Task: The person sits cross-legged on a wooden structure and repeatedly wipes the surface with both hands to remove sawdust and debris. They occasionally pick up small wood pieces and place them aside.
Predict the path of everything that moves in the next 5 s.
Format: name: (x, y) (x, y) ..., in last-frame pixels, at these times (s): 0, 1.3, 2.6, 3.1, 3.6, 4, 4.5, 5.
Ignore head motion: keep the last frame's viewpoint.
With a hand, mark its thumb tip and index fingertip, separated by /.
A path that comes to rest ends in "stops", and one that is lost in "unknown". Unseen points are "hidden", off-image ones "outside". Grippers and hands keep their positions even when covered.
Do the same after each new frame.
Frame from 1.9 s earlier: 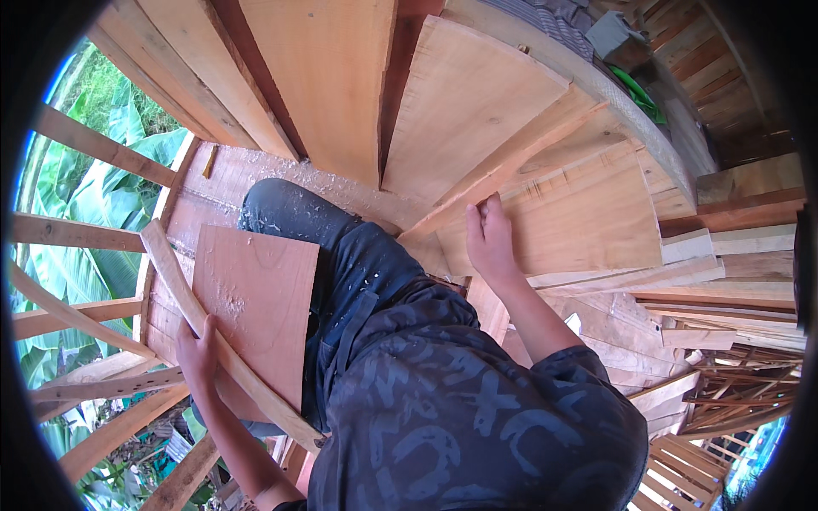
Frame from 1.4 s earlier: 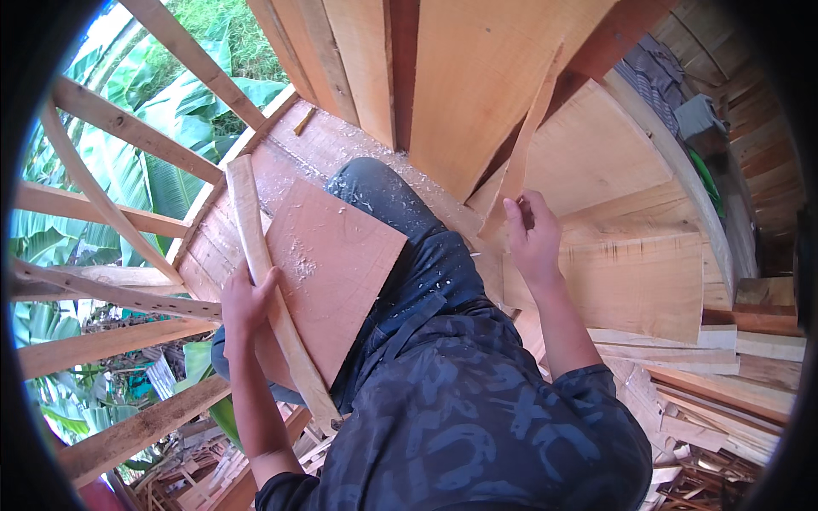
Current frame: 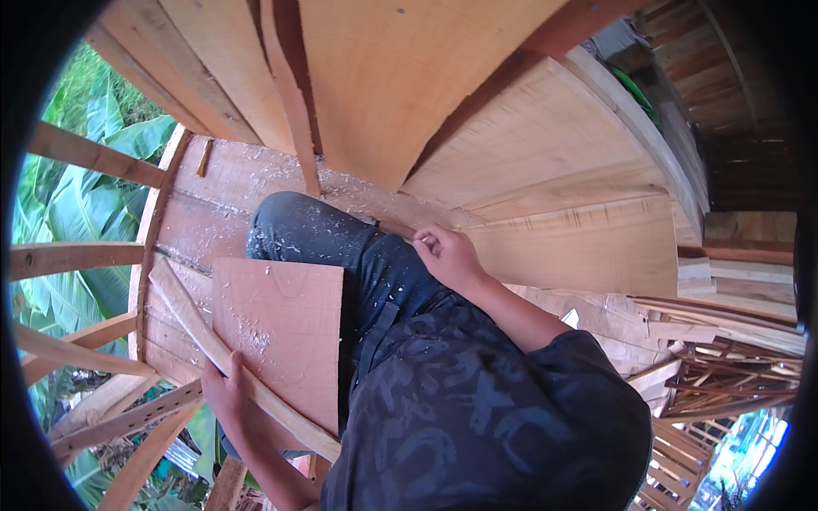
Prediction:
wide light wooden plank: (575, 249) (585, 226) (195, 86) (203, 88) (188, 128) stops
rectangular pinkish plywood panel: (279, 342) (279, 342) (279, 342) (279, 342) (279, 342) (270, 347) (190, 291) (201, 265)
curved pale wooden stick: (233, 367) (256, 369) (250, 357) (249, 362) (253, 366) (233, 353) (161, 298) (176, 275)
left hand: (235, 350)/(224, 347) (246, 344)/(232, 342) (254, 344)/(244, 349) (253, 344)/(245, 349) (254, 344)/(238, 342) (234, 339)/(220, 337) (152, 271)/(148, 280) (169, 247)/(167, 253)
right hand: (416, 244)/(421, 239) (510, 248)/(511, 243) (230, 146)/(236, 140) (236, 140)/(242, 133) (256, 172)/(260, 151) (259, 253)/(260, 237) (180, 187)/(192, 198) (190, 184)/(200, 190)

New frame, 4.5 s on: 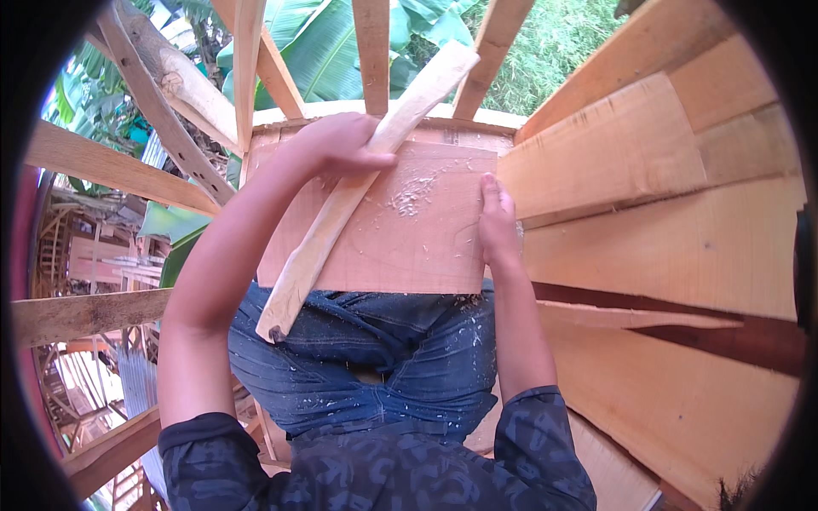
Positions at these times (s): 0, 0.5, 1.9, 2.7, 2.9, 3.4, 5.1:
rectangular pinkish plywood panel: (381, 217) (391, 198) (386, 198) (379, 188) stops
curved pale wooden stick: (358, 176) (369, 166) (385, 170) (379, 166) (357, 184) stops
left hand: (391, 160)/(368, 144) (400, 151)/(385, 142) (398, 167)/(395, 138) (390, 197)/(387, 162) (358, 272)/(344, 229) (318, 315)/(301, 279) (349, 317)/(328, 294)
right hand: (488, 173)/(471, 180) (473, 160)/(464, 167) (454, 164)/(465, 174) (423, 209)/(441, 190) (420, 313)/(432, 277) (423, 291)/(446, 260) (438, 310)/(454, 281)

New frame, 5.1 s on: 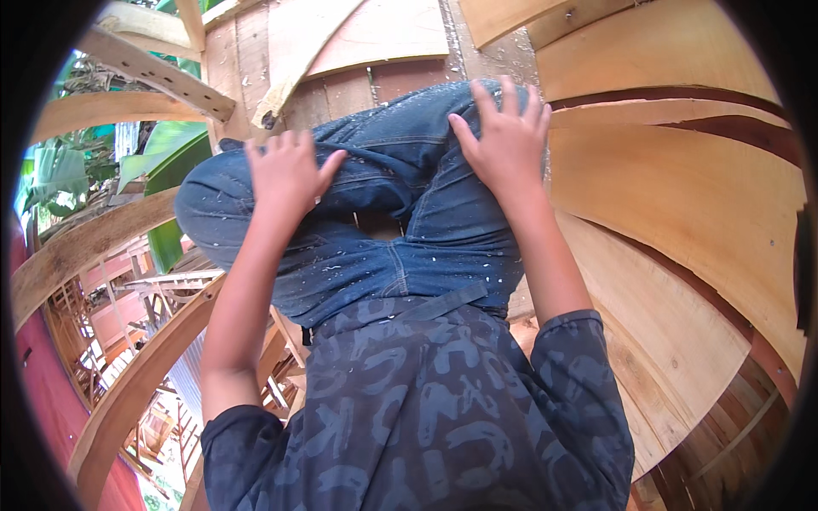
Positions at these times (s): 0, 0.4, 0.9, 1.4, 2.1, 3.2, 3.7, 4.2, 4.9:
small dark hand tool: hidden hidden hidden hidden hidden hidden (540, 233) (561, 248) (585, 265)
left hand: (343, 161)/(313, 143) (360, 154)/(328, 153) (434, 250)/(418, 226) (449, 233)/(431, 200) (391, 219)/(363, 170) unknown
right hand: (449, 125)/(461, 89) (357, 122)/(377, 113) (325, 139)/(340, 116) (321, 114)/(338, 101) (330, 152)/(327, 122) (678, 275)/(700, 240) (549, 278)/(559, 259) (516, 213)/(530, 197) (589, 266)/(578, 251)

